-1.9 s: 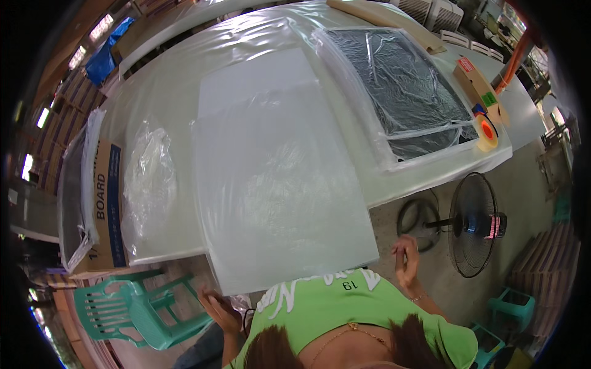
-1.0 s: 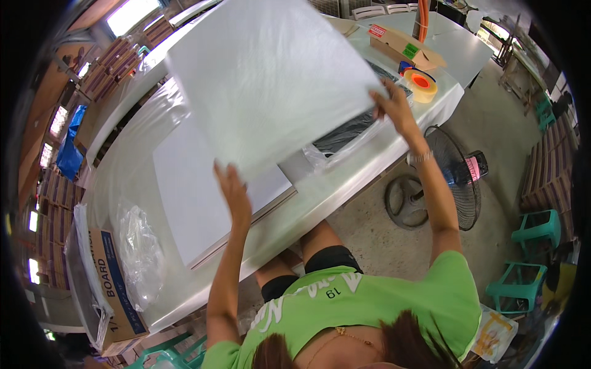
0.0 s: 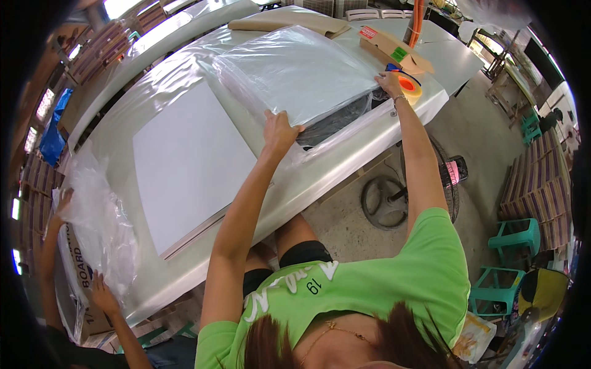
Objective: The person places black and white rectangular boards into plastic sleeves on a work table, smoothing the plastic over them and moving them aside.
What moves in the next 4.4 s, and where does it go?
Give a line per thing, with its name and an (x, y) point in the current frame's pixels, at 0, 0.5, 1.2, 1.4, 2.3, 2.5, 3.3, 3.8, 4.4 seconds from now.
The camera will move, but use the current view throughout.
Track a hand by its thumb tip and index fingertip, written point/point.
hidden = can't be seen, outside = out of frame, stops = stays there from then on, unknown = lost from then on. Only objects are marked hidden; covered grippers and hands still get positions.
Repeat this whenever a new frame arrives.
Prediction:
left hand: (304, 128)/(285, 115) (300, 132)/(285, 123) (299, 133)/(287, 121) (304, 122)/(300, 115) (274, 176)/(274, 162) (254, 195)/(257, 187) (256, 205)/(259, 202) (254, 207)/(256, 203) (229, 220)/(232, 212)
right hand: (373, 77)/(379, 73) (382, 85)/(382, 79) (375, 76)/(373, 75) (388, 73)/(386, 72) (370, 76)/(367, 63) (358, 86)/(350, 76) (318, 130)/(311, 122) (311, 142)/(304, 133) (307, 150)/(301, 140)

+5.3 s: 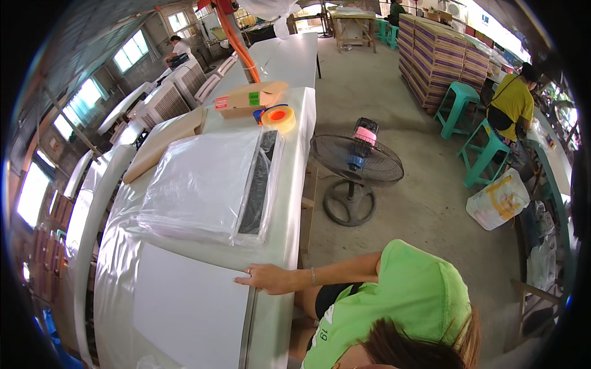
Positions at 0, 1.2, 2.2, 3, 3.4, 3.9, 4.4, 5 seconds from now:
right hand: (260, 288)/(237, 280) (260, 283)/(240, 280) (251, 275)/(233, 274) stops

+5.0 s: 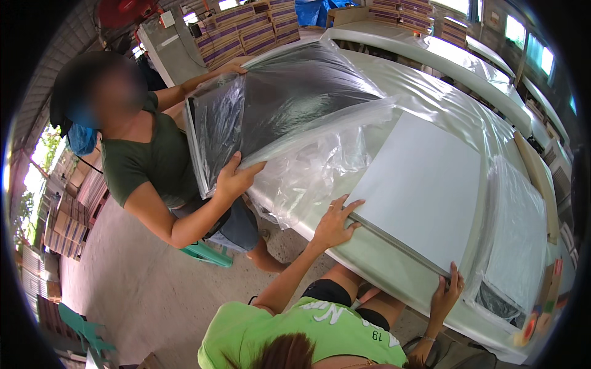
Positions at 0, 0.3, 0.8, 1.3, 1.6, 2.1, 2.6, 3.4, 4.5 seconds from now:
stack of black boards in plastic sleeves: (282, 106) (282, 106) (310, 105) (349, 109) (352, 103) (382, 102) (426, 129) (429, 242) (421, 230)
left hand: (359, 225)/(363, 200) (362, 226)/(366, 200) (307, 1)/outside (306, 134)/(321, 126) (288, 174)/(318, 177) (301, 183)/(330, 190) (389, 37)/(374, 42) (389, 172)/(381, 170) (341, 240)/(335, 230)
right hand: (444, 280)/(455, 264) (451, 261)/(458, 250) (345, 117)/(331, 122) (352, 135)/(349, 134) (353, 132)/(353, 129) (376, 137)/(376, 132) (467, 171)/(462, 163) (459, 279)/(461, 270) (433, 319)/(445, 308)

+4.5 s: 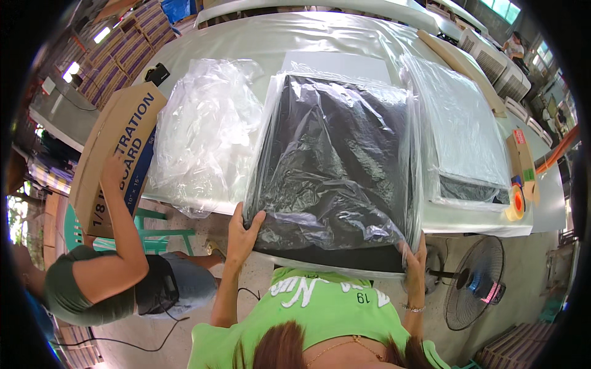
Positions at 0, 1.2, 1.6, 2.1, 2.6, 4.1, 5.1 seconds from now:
stack of black boards in plastic sleeves: (334, 166) (272, 40) (245, 44) (247, 49) stops
empty clear plastic sleeve: hidden hidden hidden (217, 116) (212, 115) (360, 144) (348, 175)
left hand: (263, 212)/(255, 204) (248, 133)/(237, 127) (253, 132)/(243, 126) (253, 128)/(242, 119) (242, 126)/(238, 118) (305, 161)/(272, 110) (300, 165)/(315, 165)
right hand: (403, 244)/(413, 226) (305, 49)/(307, 49) (276, 61)/(277, 63) (276, 99)/(265, 85) (322, 193)/(307, 174) (355, 139)/(360, 142) (380, 135)/(372, 135)

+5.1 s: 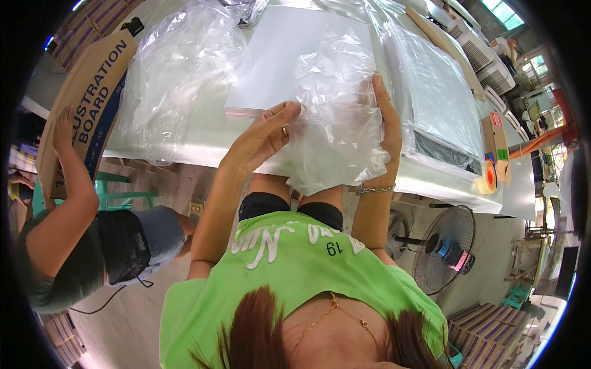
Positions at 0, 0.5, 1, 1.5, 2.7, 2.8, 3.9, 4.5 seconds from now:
empty clear plastic sleeve: (337, 115) (319, 115) (291, 145) (320, 146) (306, 105) (301, 104) (291, 230) (243, 251)
left hand: (287, 103)/(301, 106) (250, 100)/(261, 104) (236, 99)/(242, 107) (247, 115)/(248, 118) (243, 235)/(249, 236) (240, 239)/(245, 239) (174, 193)/(180, 175) (179, 210)/(182, 209)
right hand: (374, 80)/(366, 79) (366, 107)/(358, 104) (322, 215)/(316, 204) (319, 114)/(314, 89) (231, 50)/(242, 14) (230, 54)/(241, 20) (412, 249)/(423, 244) (198, 229)/(202, 217)

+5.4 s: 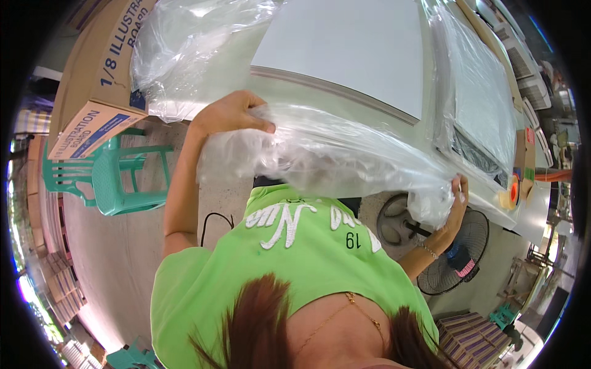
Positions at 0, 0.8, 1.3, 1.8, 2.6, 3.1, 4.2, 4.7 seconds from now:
empty clear plastic sleeve: (332, 157) (309, 150) (314, 157) (293, 171) (351, 169) (313, 150) (260, 163) (252, 173)
left hand: (271, 131)/(267, 121) (317, 113)/(324, 91) (293, 117)/(295, 122) (283, 120)/(280, 123) (296, 132)/(293, 133) (310, 118)/(301, 121) (311, 127)/(298, 119) (326, 136)/(312, 135)
right hand: (453, 177)/(451, 176) (331, 140)/(330, 129) (356, 137)/(355, 128) (336, 223)/(332, 196) (409, 203)/(408, 190) (405, 187)/(405, 166) (324, 120)/(324, 124) (324, 151)/(335, 121)

